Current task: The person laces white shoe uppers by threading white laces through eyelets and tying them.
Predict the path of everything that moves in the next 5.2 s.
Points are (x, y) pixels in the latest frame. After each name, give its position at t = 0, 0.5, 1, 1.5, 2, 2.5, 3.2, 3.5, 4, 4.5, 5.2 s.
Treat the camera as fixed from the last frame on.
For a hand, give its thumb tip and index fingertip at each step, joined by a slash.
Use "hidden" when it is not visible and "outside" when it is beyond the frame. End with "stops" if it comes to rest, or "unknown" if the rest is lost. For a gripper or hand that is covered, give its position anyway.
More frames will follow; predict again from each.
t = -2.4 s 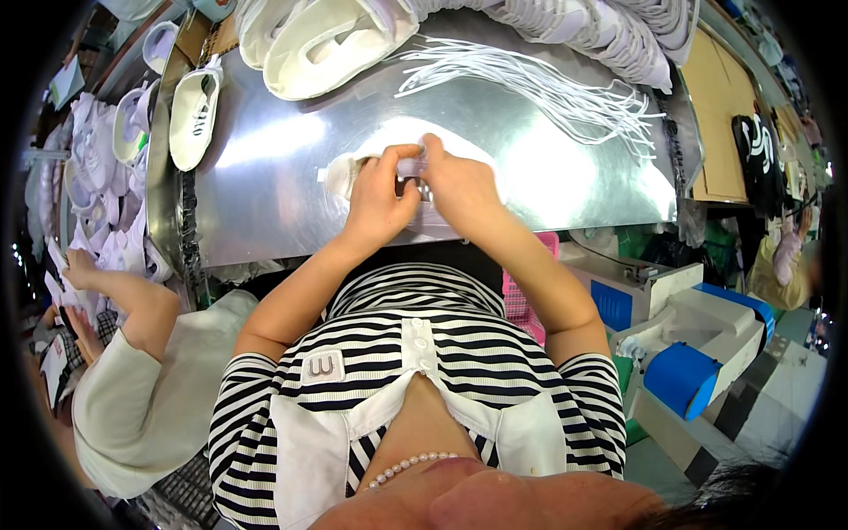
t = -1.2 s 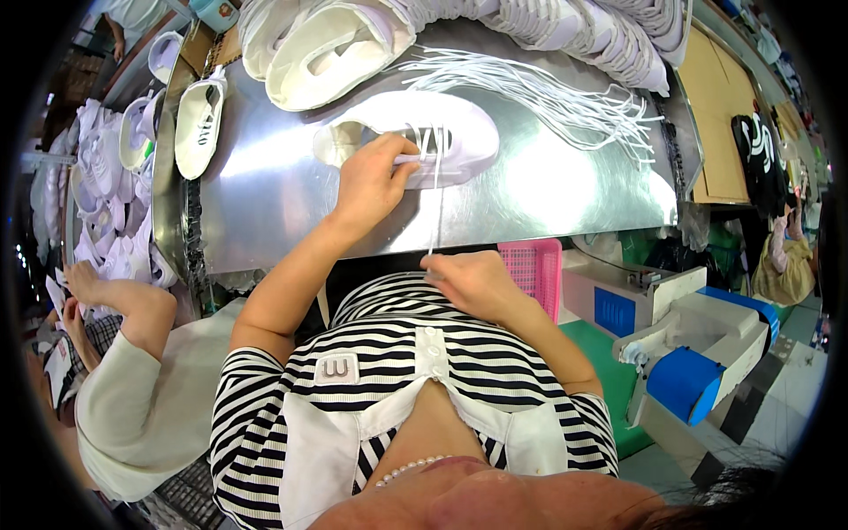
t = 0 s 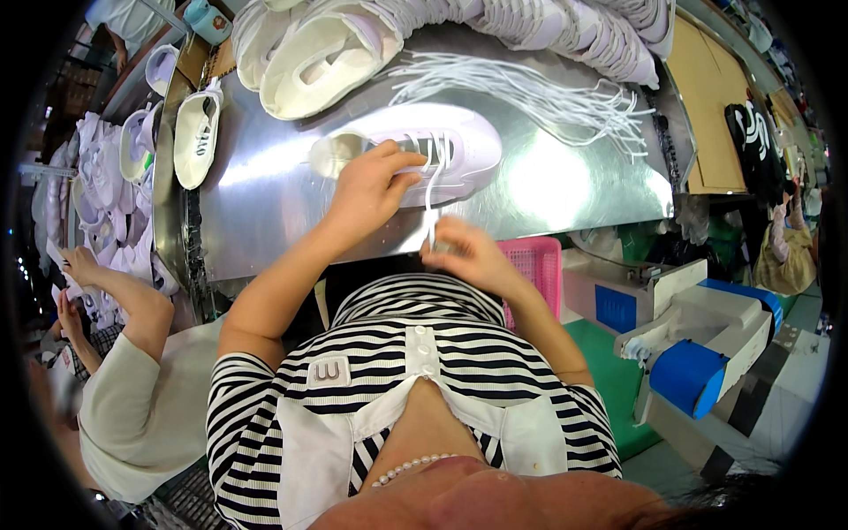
white and lilac shoe upper: (411, 152) (402, 166) (409, 165) (411, 165) (407, 164) (408, 170) (408, 177) (389, 186) (393, 187) (392, 185) (385, 170)
white shoelace: (433, 172) (428, 165) (433, 166) (433, 172) (439, 195) (419, 193) (434, 180) (415, 191) (418, 197) (421, 198) (418, 175)
small metal lacing hook: hidden (458, 150) (458, 208) (443, 205) (488, 208) (421, 174) (487, 137) (456, 176) (436, 165) (430, 183) (439, 144)
left hand: (414, 178)/(420, 161) (422, 195)/(414, 174) (427, 190)/(409, 181) (427, 199)/(413, 187) (418, 206)/(411, 197) (413, 204)/(411, 198) (420, 208)/(419, 189) (393, 187)/(373, 152) (417, 184)/(395, 160) (413, 189)/(394, 160) (397, 173)/(387, 147)
right hand: (428, 251)/(426, 243) (436, 148)/(441, 148) (445, 206)/(455, 200) (442, 202)/(453, 197) (481, 221)/(487, 209) (438, 190)/(435, 176) (462, 142)/(464, 130) (436, 193)/(430, 184) (416, 171)/(416, 160) (434, 189)/(437, 182) (441, 154)/(441, 139)

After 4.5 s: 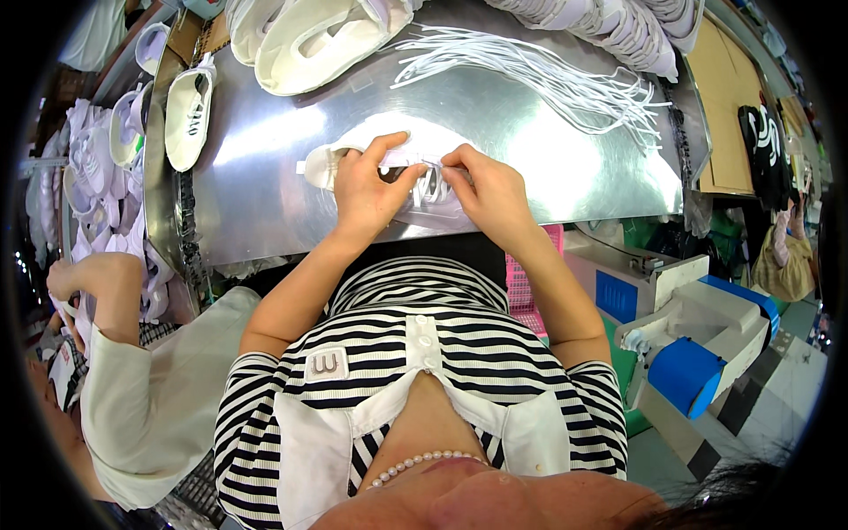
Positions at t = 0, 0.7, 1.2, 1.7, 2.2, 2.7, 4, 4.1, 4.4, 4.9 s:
white and lilac shoe upper: (401, 167) (394, 151) (391, 162) (405, 163) (401, 146) (398, 149) (402, 144) (402, 144) (406, 149) (413, 162)
white shoelace: (432, 183) (429, 158) (414, 163) (414, 157) (420, 145) (420, 147) (423, 147) (423, 148) (428, 154) (448, 171)
small metal lacing hook: (443, 167) (454, 126) (453, 134) (444, 168) (475, 186) (443, 176) (429, 179) (428, 179) (436, 179) (471, 129)
left hand: (424, 172)/(404, 139) (407, 154)/(396, 125) (399, 176)/(398, 135) (398, 139)/(407, 122) (390, 172)/(374, 121) (392, 175)/(387, 154) (413, 176)/(406, 158) (413, 178)/(408, 160) (412, 185)/(415, 165) (425, 200)/(424, 184)
right hand: (447, 173)/(450, 166) (456, 136)/(456, 120) (446, 137)/(446, 121) (427, 170)/(419, 156) (456, 196)/(451, 183) (422, 175)/(430, 172) (430, 180)/(437, 180) (429, 178)/(436, 179) (434, 182)/(439, 183) (471, 144)/(471, 135)

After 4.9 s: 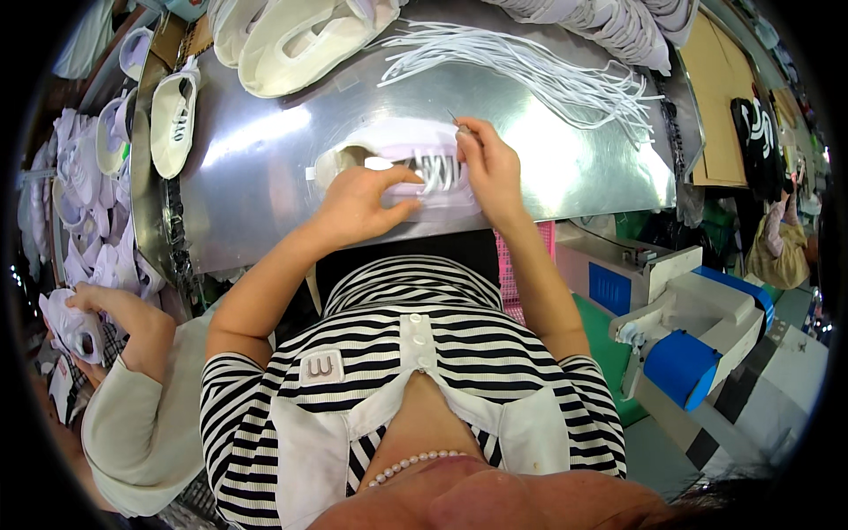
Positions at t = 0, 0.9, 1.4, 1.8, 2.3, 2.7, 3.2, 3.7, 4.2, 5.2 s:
white and lilac shoe upper: (403, 164) (400, 163) (401, 158) (395, 167) (345, 161) (329, 157) (176, 123) (180, 92) stops
white shoelace: (439, 172) (418, 161) (419, 162) (423, 164) (372, 153) (354, 150) (177, 151) (183, 94) stops
white and lilac shoe upper: hidden hidden hidden hidden hidden hidden hidden hidden (258, 134) (325, 155)
small metal lacing hook: (461, 127) (437, 178) (455, 179) (486, 137) (434, 164) (423, 157) (443, 173) (460, 147) (458, 156) (450, 181)
left hand: (416, 201)/(414, 184) (390, 189)/(392, 163) (393, 183)/(399, 164) (372, 208)/(342, 178) (326, 156)/(342, 133) (315, 150)/(323, 123) (215, 87)/(191, 90) (246, 77)/(230, 73) (328, 175)/(319, 145) (307, 158)/(295, 143)
right hand: (461, 142)/(461, 133) (437, 182)/(430, 173) (450, 184)/(448, 173) (457, 148)/(459, 142) (412, 168)/(418, 161) (404, 164)/(406, 153) (427, 179)/(430, 170) (446, 151)/(452, 143) (453, 28)/(447, 17) (437, 195)/(429, 191)

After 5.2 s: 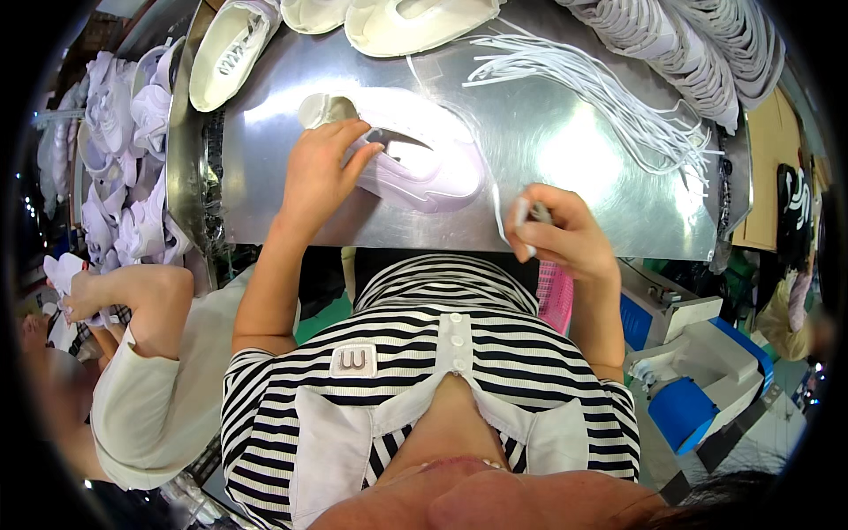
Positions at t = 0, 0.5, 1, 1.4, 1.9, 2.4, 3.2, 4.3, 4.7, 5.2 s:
white and lilac shoe upper: (398, 148) (390, 155) (393, 168) (413, 173) (404, 163) (415, 160) (401, 147) (420, 166) (411, 138) (414, 125)
white shoelace: (493, 185) (467, 161) (464, 167) (471, 172) (468, 182) (469, 179) (454, 180) (451, 94) (477, 176) (482, 156)
small metal lacing hook: (538, 213) (479, 143) (477, 144) (483, 143) (485, 148) (490, 146) (470, 153) hidden hidden hidden
left hand: (377, 148)/(366, 129) (382, 155)/(360, 143) (405, 124)/(419, 157) (398, 135)/(438, 170) (405, 145)/(427, 149) (406, 126)/(443, 138) (428, 151)/(439, 146) (457, 173)/(455, 143) (419, 123)/(433, 137) (420, 130)/(417, 148)
right hand: (522, 225)/(514, 218) (461, 146)/(457, 146) (461, 145)/(456, 145) (465, 142)/(464, 142) (466, 147)/(462, 145) (467, 146)/(462, 144) (446, 158)/(443, 162) (480, 148)/(480, 133) (497, 124)/(504, 94) (491, 108)/(506, 90)

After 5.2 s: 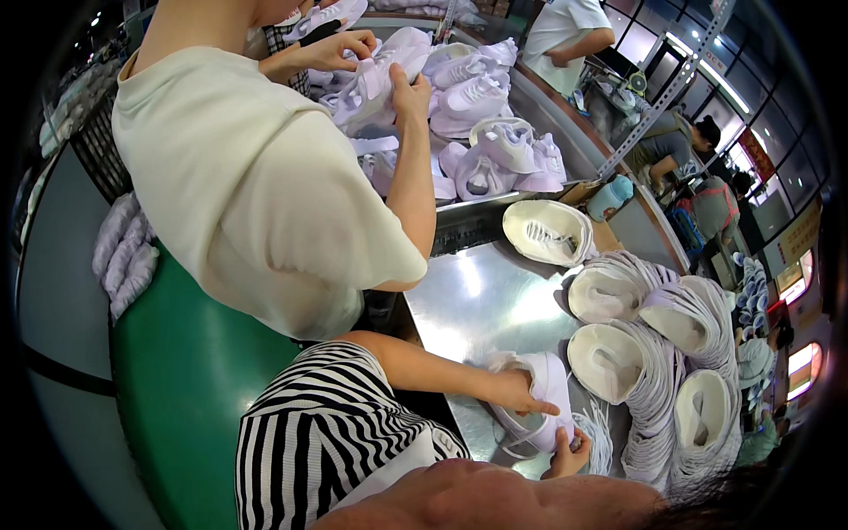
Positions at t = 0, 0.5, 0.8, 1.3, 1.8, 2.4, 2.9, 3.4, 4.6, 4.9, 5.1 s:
white and lilac shoe upper: (534, 397) (538, 377) (539, 360) (559, 336) (581, 366) (531, 412) (531, 410) (529, 408) (547, 436) (547, 405) (556, 391)
white shoelace: (523, 440) (536, 416) (532, 409) (560, 376) (566, 395) (516, 461) (543, 454) (555, 428) (528, 474) (548, 435) (571, 432)
small metal lacing hook: hidden hidden hidden hidden (550, 422) (545, 468) (579, 433) (527, 454) (557, 461) (564, 463) (571, 462)
left hand: (554, 413)/(530, 410) (538, 389)/(535, 378) (530, 395)/(531, 381) (542, 373)/(551, 367) (558, 390)/(569, 381) (520, 429)/(526, 422) (526, 436)/(529, 424) (537, 428)/(526, 420) (511, 449)/(521, 454) (520, 424)/(530, 428) (529, 417)/(535, 416)
right hand: (560, 430)/(571, 429) (565, 405)/(576, 404) (568, 394)/(575, 395) (562, 391)/(563, 389) (537, 415)/(537, 417) (535, 462)/(537, 458) (572, 425)/(578, 421) (528, 448)/(529, 448) (581, 474)/(584, 471) (559, 457)/(564, 457) (549, 476)/(556, 476)

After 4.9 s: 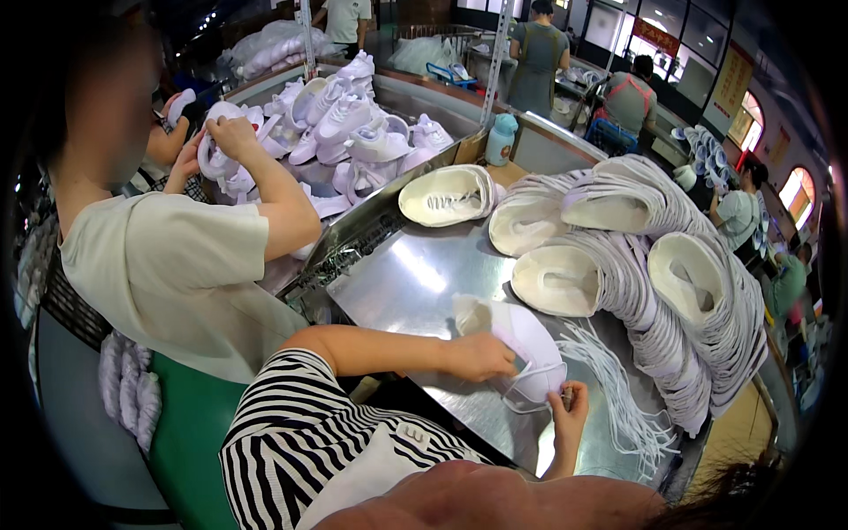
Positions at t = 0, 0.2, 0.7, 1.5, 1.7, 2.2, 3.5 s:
white and lilac shoe upper: (517, 347) (517, 331) (523, 343) (520, 336) (517, 342) (512, 351) (535, 382)
white shoelace: (530, 375) (554, 362) (544, 373) (496, 381) (492, 384) (489, 389) (479, 310)
small metal lacing hook: (567, 395) (574, 391) (591, 380) (568, 380) (567, 382) hidden (584, 423)
left hand: (497, 376)/(509, 375) (502, 365)/(508, 362) (504, 372)/(517, 372) (508, 361)/(516, 350) (517, 353)/(510, 352) (514, 356)/(511, 352) (423, 203)/(417, 200)
right hand: (559, 391)/(565, 390) (557, 413)/(565, 411) (573, 368)/(583, 369) (547, 372)/(558, 365) (545, 370)/(557, 367) (539, 382)/(539, 384) (575, 409)/(569, 413)

